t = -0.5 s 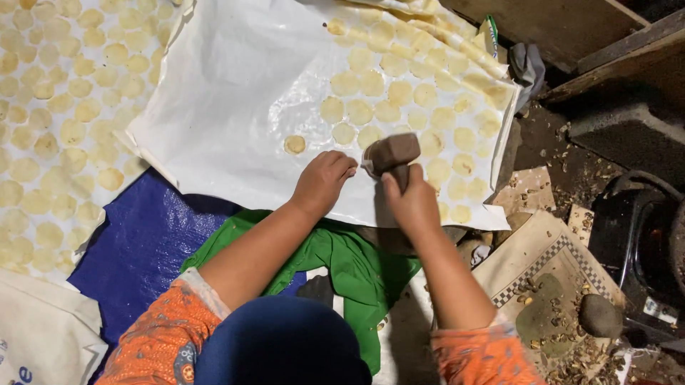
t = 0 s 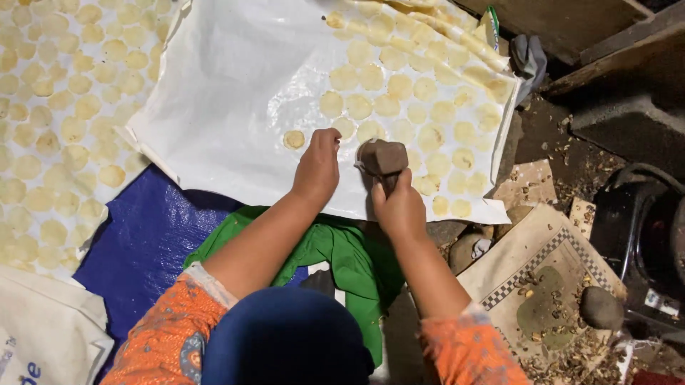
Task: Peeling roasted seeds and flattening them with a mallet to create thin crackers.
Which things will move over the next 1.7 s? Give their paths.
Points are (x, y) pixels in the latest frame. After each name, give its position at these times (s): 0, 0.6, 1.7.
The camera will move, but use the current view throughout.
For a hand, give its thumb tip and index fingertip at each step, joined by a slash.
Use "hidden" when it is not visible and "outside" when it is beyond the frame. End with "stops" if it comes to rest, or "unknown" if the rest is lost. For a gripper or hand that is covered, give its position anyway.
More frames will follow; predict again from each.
white plastic sheet partly covered with crackers: (324, 109) (324, 109) (300, 102)
left hand: (334, 144)/(339, 137) (184, 74)/(174, 54) (108, 43)/(74, 24)
right hand: (380, 187)/(405, 175) (403, 173)/(409, 175) (516, 111)/(528, 107)

